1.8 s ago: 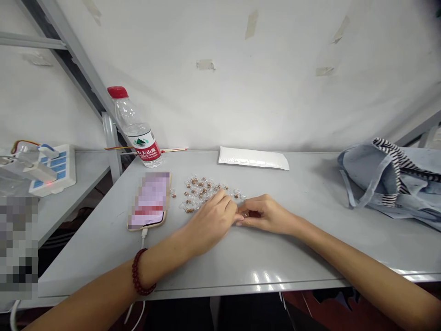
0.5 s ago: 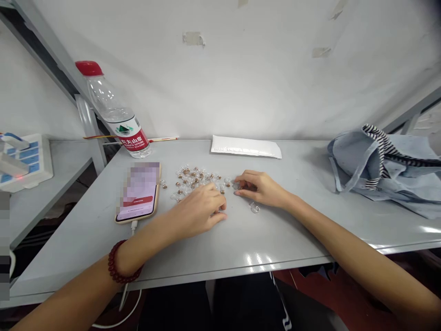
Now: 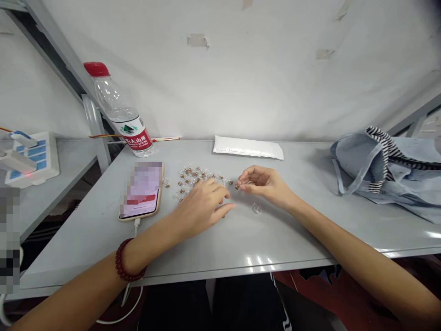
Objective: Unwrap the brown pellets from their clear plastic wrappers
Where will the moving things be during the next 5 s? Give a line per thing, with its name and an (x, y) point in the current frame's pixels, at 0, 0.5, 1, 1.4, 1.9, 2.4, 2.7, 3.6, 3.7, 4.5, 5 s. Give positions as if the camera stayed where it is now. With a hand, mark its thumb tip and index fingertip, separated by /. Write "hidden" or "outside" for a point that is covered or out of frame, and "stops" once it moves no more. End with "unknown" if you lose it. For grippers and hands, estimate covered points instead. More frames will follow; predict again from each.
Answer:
brown pellet: (237, 186) (230, 203) (223, 215) hidden hidden hidden hidden hidden hidden hidden hidden
left hand: (233, 206)/(227, 204) (230, 204)/(227, 211) (228, 220)/(228, 214) (224, 215)/(225, 223) (223, 216)/(225, 223) (223, 218)/(225, 226) (225, 222)/(227, 232) (226, 222)/(229, 231) (225, 222)/(229, 231) (225, 223)/(227, 220) (224, 224)/(226, 229)
right hand: (241, 188)/(242, 183) (239, 194)/(238, 194) (246, 191)/(253, 195) (250, 191)/(257, 196) (259, 205)/(255, 200) (257, 214)/(249, 204) (243, 185)/(239, 181) (231, 189)/(230, 187) (232, 190)/(232, 188) (245, 190)/(231, 193) (244, 200)/(229, 203)

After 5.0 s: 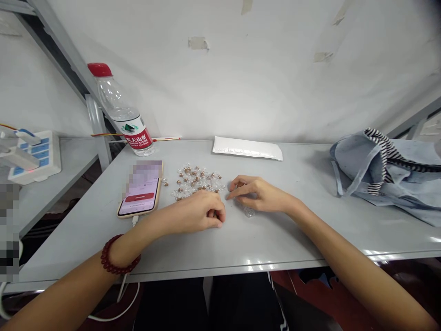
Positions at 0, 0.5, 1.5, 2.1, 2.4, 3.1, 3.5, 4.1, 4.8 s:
brown pellet: hidden hidden (228, 197) (222, 204) (220, 212) hidden hidden hidden hidden
left hand: (221, 223)/(223, 228) (223, 222)/(226, 224) (228, 201)/(224, 212) (219, 208)/(220, 210) (225, 220)/(227, 217) (224, 235)/(233, 228) (223, 229)/(226, 232) (220, 226)/(225, 232) (219, 227)/(224, 230)
right hand: (242, 200)/(227, 202) (242, 196)/(229, 199) (235, 203)/(230, 196) (244, 195)/(238, 185) (245, 194)/(239, 189) (255, 219)/(238, 202) (255, 220)/(243, 197) (244, 220)/(238, 205) (243, 215)/(238, 209)

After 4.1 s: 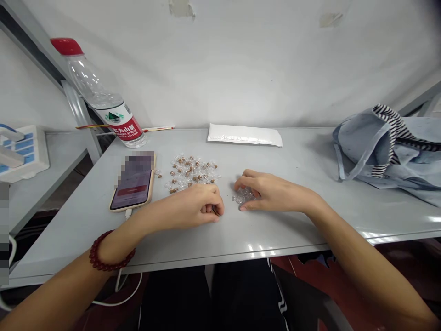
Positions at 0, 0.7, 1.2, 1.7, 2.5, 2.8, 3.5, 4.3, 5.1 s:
clear plastic wrapper: hidden hidden hidden (215, 182) (225, 180) (238, 180) hidden hidden hidden
left hand: (216, 216)/(221, 222) (214, 217)/(220, 220) (190, 188)/(180, 192) (146, 156)/(133, 161) (216, 191)/(206, 199) (216, 202)/(210, 210) (218, 220)/(224, 226) (203, 188)/(202, 187) (220, 189)/(220, 190)
right hand: (241, 208)/(235, 194) (239, 204)/(234, 199) (217, 176)/(218, 174) (218, 182)/(218, 181) (231, 185)/(230, 185) (243, 182)/(241, 183) (233, 169)/(228, 182) (224, 200)/(217, 198) (225, 187)/(217, 184)

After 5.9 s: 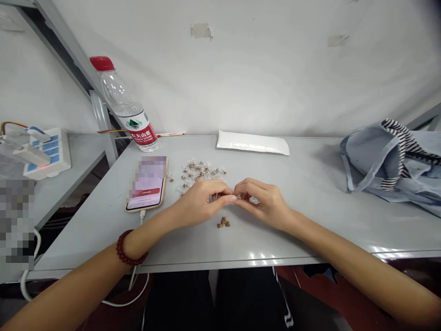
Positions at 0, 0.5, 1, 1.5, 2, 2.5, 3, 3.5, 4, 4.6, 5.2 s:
clear plastic wrapper: hidden hidden hidden hidden hidden (227, 185) (233, 196) (244, 186) hidden hidden hidden
clear plastic wrapper: hidden hidden hidden hidden hidden hidden hidden hidden hidden (220, 181) (232, 189)
left hand: (235, 198)/(231, 207) (217, 214)/(222, 215) (216, 216)/(225, 216) (221, 210)/(226, 210) (212, 185)/(216, 184) (221, 189)/(223, 190) (229, 196)/(229, 201) (228, 210)/(225, 221) (241, 225)/(233, 224) (221, 184)/(218, 184) (227, 190)/(225, 193)
right hand: (234, 201)/(236, 202) (244, 188)/(246, 189) (244, 195)/(245, 187) (235, 208)/(231, 199) (239, 208)/(240, 208) (241, 196)/(236, 191) (239, 196)/(235, 196) (245, 184)/(243, 187) (241, 200)/(237, 199) (245, 190)/(239, 197) (239, 193)/(231, 178)

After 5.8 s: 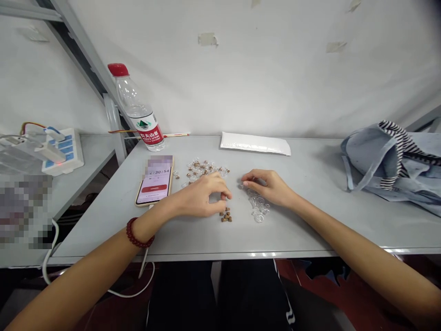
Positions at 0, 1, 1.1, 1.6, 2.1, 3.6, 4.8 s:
clear plastic wrapper: hidden hidden hidden (226, 172) (232, 182) (249, 179) hidden
left hand: (223, 202)/(231, 204) (215, 184)/(216, 183) (212, 185)/(214, 186) (224, 180)/(230, 179) (228, 185)/(228, 189) (207, 195)/(202, 199) (236, 194)/(236, 196)
right hand: (245, 182)/(241, 184) (243, 206)/(235, 196) (242, 205)/(235, 195) (236, 168)/(228, 168) (237, 184)/(234, 189) (252, 175)/(247, 178) (244, 194)/(242, 194)

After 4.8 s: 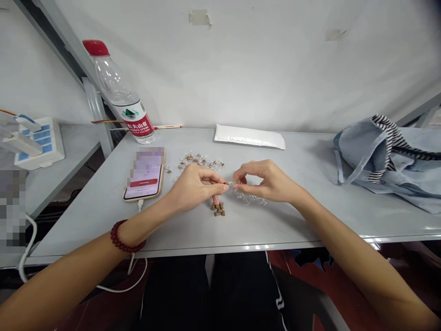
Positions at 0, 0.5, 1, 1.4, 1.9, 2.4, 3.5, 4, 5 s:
brown pellet: (169, 170) (169, 170) (169, 170) (171, 174) (175, 179) (178, 185) (192, 195) (192, 187) hidden
clear plastic wrapper: (232, 184) (249, 175) (251, 177) hidden hidden hidden hidden hidden hidden
left hand: (229, 188)/(228, 190) (221, 187)/(218, 193) (218, 204)/(219, 204) (206, 170)/(206, 173) (196, 201)/(197, 205) (180, 178)/(177, 183) (190, 197)/(189, 194) (214, 171)/(214, 172) (227, 179)/(234, 181)
right hand: (237, 187)/(235, 188) (253, 178)/(255, 180) (256, 177)/(258, 181) (250, 163)/(250, 167) (239, 172)/(232, 167) (243, 166)/(237, 164) (240, 173)/(232, 170) (230, 187)/(223, 179) (227, 186)/(229, 188)

